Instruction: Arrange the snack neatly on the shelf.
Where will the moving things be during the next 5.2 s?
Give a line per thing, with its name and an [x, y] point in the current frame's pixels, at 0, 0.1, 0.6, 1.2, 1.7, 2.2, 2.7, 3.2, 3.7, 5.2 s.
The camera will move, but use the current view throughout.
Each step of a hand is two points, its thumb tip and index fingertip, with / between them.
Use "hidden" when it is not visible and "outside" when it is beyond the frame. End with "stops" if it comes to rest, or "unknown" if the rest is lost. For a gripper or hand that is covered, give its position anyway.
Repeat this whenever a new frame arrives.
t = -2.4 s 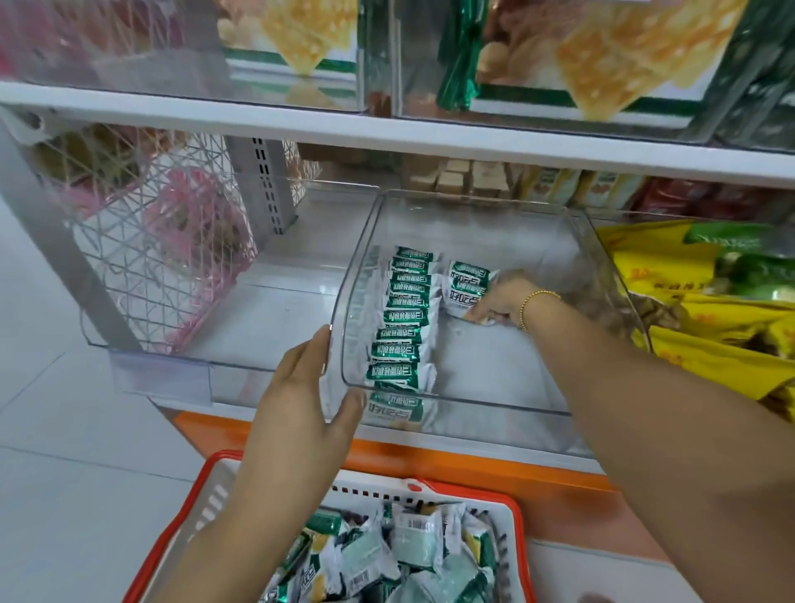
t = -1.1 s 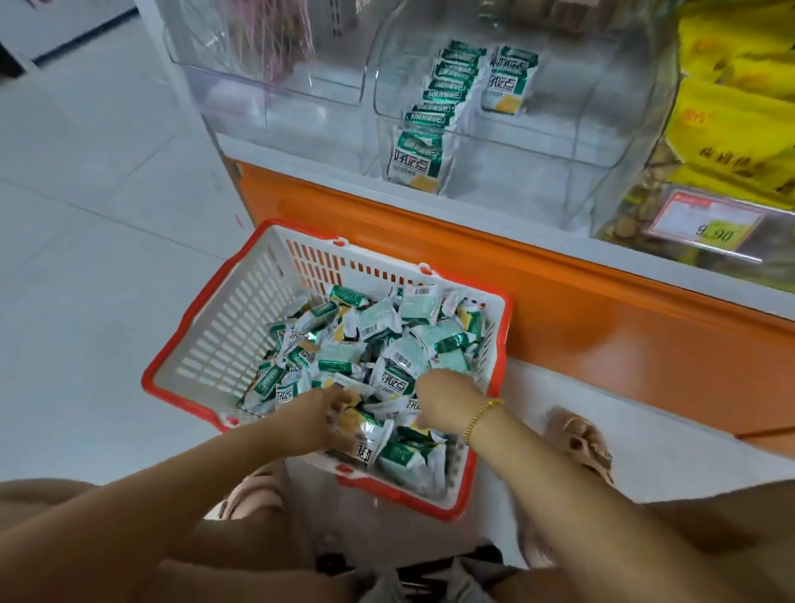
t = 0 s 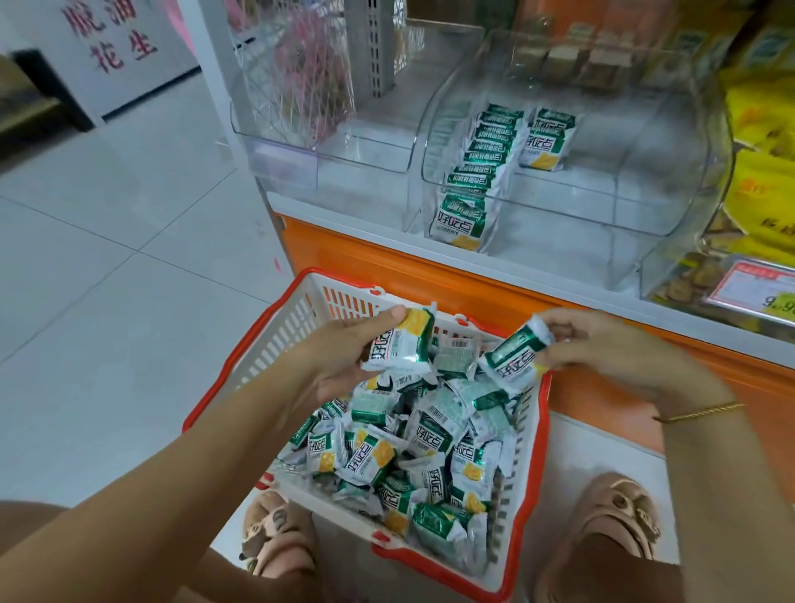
green and white biscuit packet: [401, 342] [402, 357] [426, 355] [456, 228] [554, 102] [548, 140] stops
green and white biscuit packet: [517, 356] [519, 343] [461, 354] [494, 248] [566, 117] [540, 163] [543, 153] stops
green and white biscuit packet: hidden hidden hidden hidden hidden hidden hidden [364, 459] [380, 460] [465, 214]
green and white biscuit packet: hidden hidden hidden hidden hidden hidden hidden [438, 470] [430, 478] [493, 255]
left hand: [408, 315]/[414, 325] [415, 323]/[410, 330] [439, 304]/[457, 329] [502, 237]/[498, 190] [445, 155]/[429, 123] [433, 151]/[420, 111] [434, 225]/[431, 231] [391, 440]/[386, 410] [385, 477]/[361, 469] [498, 264]/[500, 224]
right hand: [527, 359]/[517, 343] [529, 346]/[513, 331] [466, 337]/[459, 334] [494, 267]/[478, 205] [546, 143]/[570, 118] [532, 181]/[548, 132] [533, 145]/[556, 161] [455, 457]/[484, 460] [440, 541]/[461, 523] [498, 284]/[484, 200]

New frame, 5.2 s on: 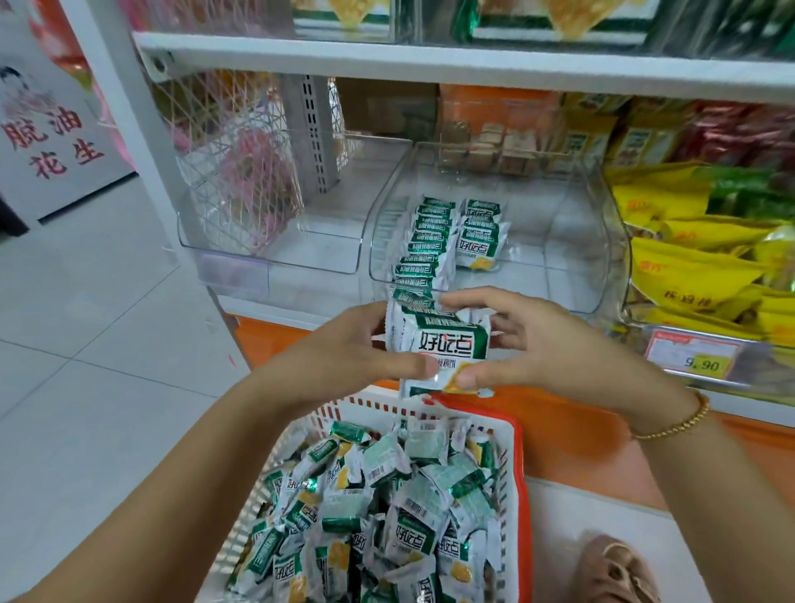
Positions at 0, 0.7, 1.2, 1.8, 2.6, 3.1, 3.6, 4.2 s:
green and white biscuit packet: [414, 317] [490, 242] [475, 243] stops
green and white biscuit packet: [445, 352] [487, 267] [477, 271] stops
green and white biscuit packet: hidden hidden hidden hidden [413, 546] [387, 531] [357, 428] [380, 410]
green and white biscuit packet: hidden hidden hidden hidden [447, 485] [437, 465] [426, 392] [412, 396]
left hand: [450, 366]/[447, 320] [399, 258]/[380, 221] [395, 261]/[381, 227] [419, 499]/[416, 467] [415, 547]/[406, 550] [382, 516]/[363, 533] [346, 432]/[342, 418] [413, 404]/[404, 398]
right hand: [452, 389]/[429, 303] [484, 284]/[490, 233] [471, 266]/[482, 230] [431, 469]/[443, 468] [451, 511]/[438, 451] [436, 456]/[440, 448] [424, 420]/[424, 362] [402, 423]/[419, 403]

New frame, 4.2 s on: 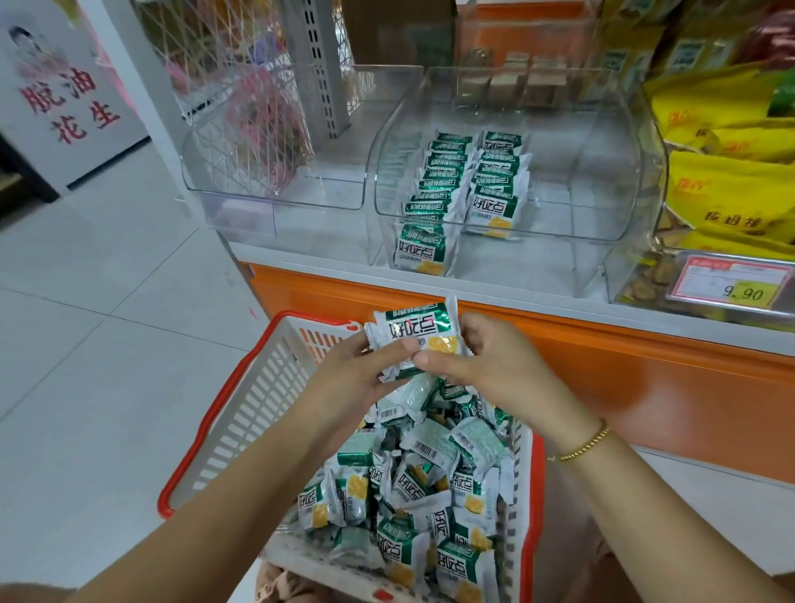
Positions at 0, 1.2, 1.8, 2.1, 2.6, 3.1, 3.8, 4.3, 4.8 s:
green and white biscuit packet: [389, 348] [489, 212] [491, 206] [493, 211] stops
green and white biscuit packet: [420, 333] [483, 224] [486, 229] [487, 233] stops
green and white biscuit packet: hidden hidden hidden hidden hidden [429, 441] [444, 444] [435, 427] [421, 391]
green and white biscuit packet: hidden hidden hidden hidden hidden [464, 434] [496, 414] [493, 390] [438, 370]
left hand: [420, 339]/[413, 337] [440, 222]/[447, 214] [438, 236]/[446, 207] [429, 248]/[435, 199] [424, 248]/[428, 218] [407, 449]/[415, 433] [426, 445]/[442, 410] [437, 423]/[443, 424] [457, 396]/[458, 368]
right hand: [409, 358]/[427, 340] [485, 244]/[486, 203] [474, 250]/[493, 181] [481, 245]/[499, 197] [478, 217]/[490, 168] [468, 455]/[460, 413] [496, 410]/[503, 410] [495, 384]/[483, 366] [441, 378]/[450, 359]

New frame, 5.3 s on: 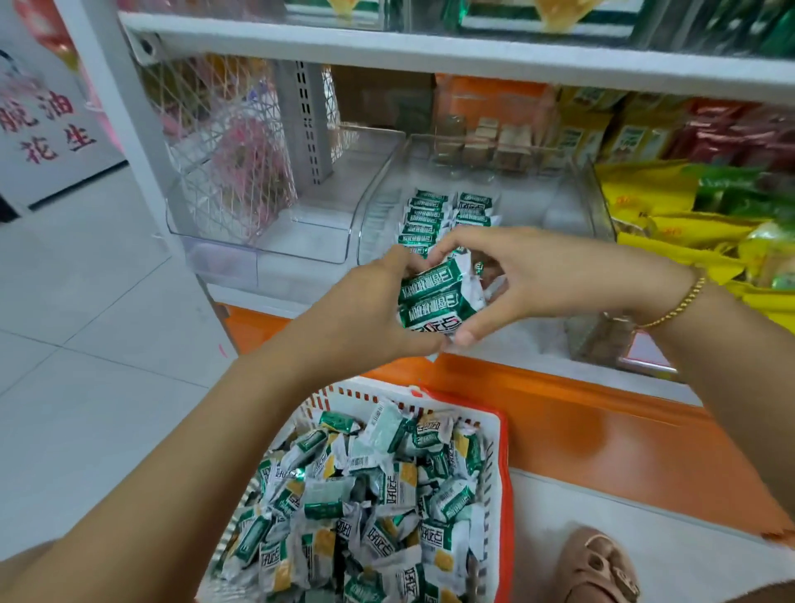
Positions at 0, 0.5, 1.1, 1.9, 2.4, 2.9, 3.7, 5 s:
green and white biscuit packet: [431, 281] [447, 205] [456, 245] [466, 286] [462, 286] [453, 285] stops
green and white biscuit packet: [441, 311] [471, 230] [468, 267] [467, 308] [460, 312] [449, 311] stops
green and white biscuit packet: hidden hidden hidden hidden hidden hidden [378, 574] [392, 426]
green and white biscuit packet: hidden hidden hidden hidden hidden hidden [434, 535] [408, 411]
left hand: [455, 338]/[436, 271] [461, 211]/[428, 168] [417, 263]/[416, 282] [425, 263]/[421, 280] [426, 267]/[422, 282] [422, 319]/[413, 336] [401, 573]/[372, 574] [373, 392]/[396, 402]
right hand: [446, 341]/[421, 265] [464, 264]/[462, 229] [469, 279]/[467, 284] [466, 297]/[461, 282] [458, 312]/[459, 296] [454, 290]/[485, 291] [438, 539]/[460, 539] [401, 408]/[404, 389]

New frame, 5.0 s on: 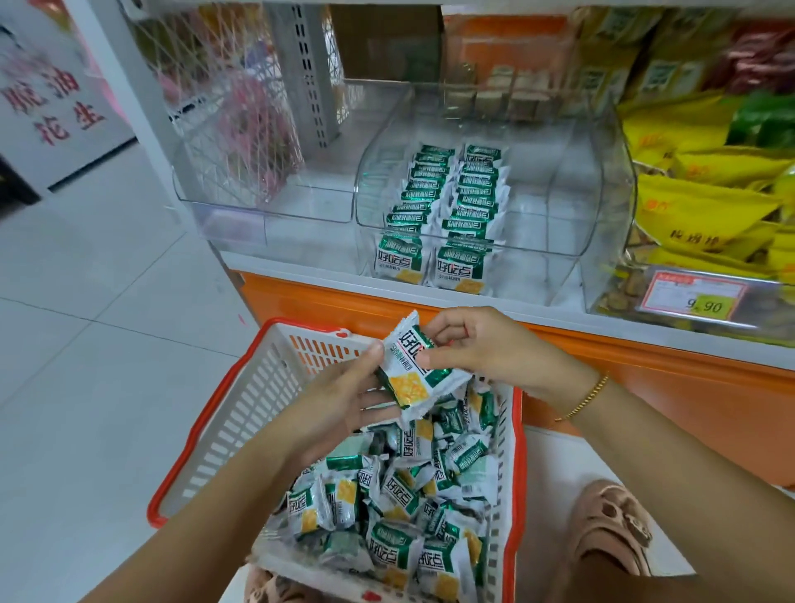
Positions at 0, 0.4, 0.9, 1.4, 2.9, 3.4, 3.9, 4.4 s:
green and white biscuit packet: [404, 379] [398, 213] [511, 110] [520, 152] [532, 157] stops
green and white biscuit packet: [419, 366] [432, 227] [518, 137] [528, 175] [526, 185] stops
green and white biscuit packet: hidden hidden hidden hidden [414, 436] [400, 454] [394, 408] [409, 374]
green and white biscuit packet: hidden hidden hidden hidden [452, 431] [448, 435] [439, 402] [431, 387]
left hand: [384, 347]/[407, 358] [440, 236]/[431, 226] [443, 221]/[436, 230] [430, 255]/[433, 243] [418, 448]/[405, 453] [398, 449]/[394, 464] [398, 395]/[393, 394] [441, 401]/[437, 373]
right hand: [412, 362]/[415, 345] [423, 259]/[413, 232] [517, 152]/[531, 139] [527, 186]/[543, 150] [479, 452]/[456, 421] [446, 443]/[449, 427] [433, 397]/[421, 387] [434, 417]/[418, 360]

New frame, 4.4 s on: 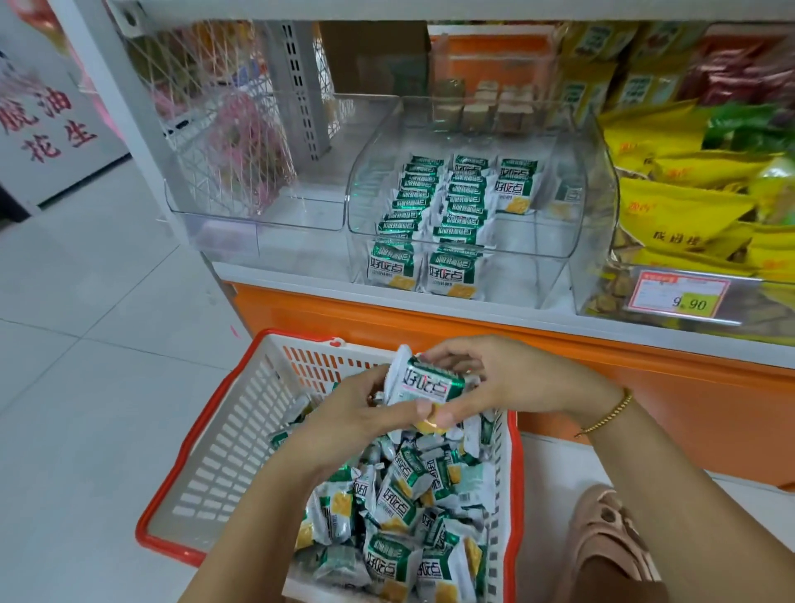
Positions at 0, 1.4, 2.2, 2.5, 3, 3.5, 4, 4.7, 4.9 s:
green and white biscuit packet: [404, 379] [517, 169] [509, 195] stops
green and white biscuit packet: [426, 392] [524, 183] [512, 213] stops
green and white biscuit packet: hidden hidden hidden hidden [407, 459] [408, 474] [394, 454] [413, 327] [423, 304]
green and white biscuit packet: hidden hidden hidden [468, 420] [468, 424] [465, 439] [460, 401] [449, 345] [450, 328]
left hand: [436, 404]/[432, 377] [438, 251]/[453, 238] [440, 251]/[445, 243] [402, 343]/[388, 369] [421, 463]/[405, 440] [417, 496]/[408, 460] [404, 437]/[384, 441] [413, 293]/[428, 320] [431, 310]/[437, 306]
right hand: [429, 420]/[412, 365] [511, 176]/[527, 155] [502, 199]/[517, 194] [448, 295]/[486, 294] [456, 436]/[475, 400] [493, 437]/[455, 419] [461, 415]/[460, 394] [465, 343]/[432, 310] [471, 316]/[438, 276]

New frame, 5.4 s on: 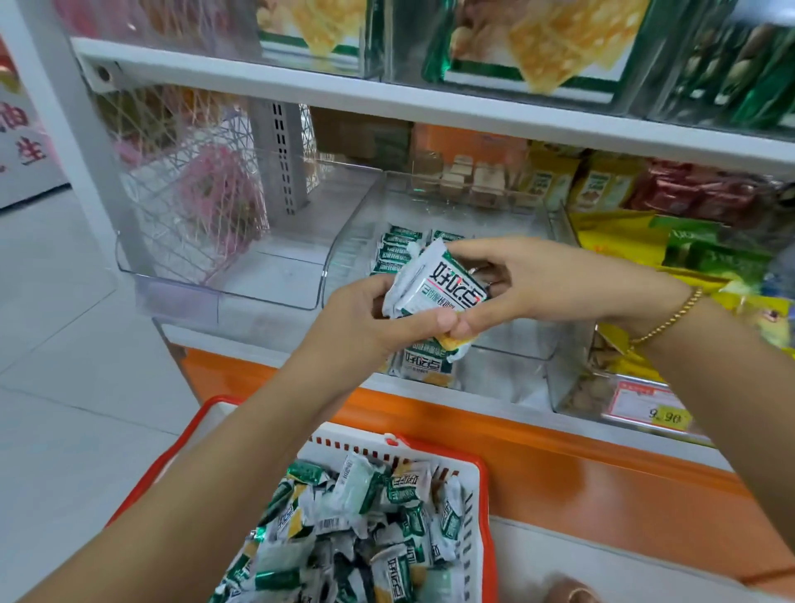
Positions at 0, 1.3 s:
green and white biscuit packet: [443, 296] [494, 314]
green and white biscuit packet: [410, 283] [489, 288]
left hand: [454, 320]/[439, 292] [402, 339]/[419, 311]
right hand: [440, 337]/[417, 268] [481, 313]/[492, 278]

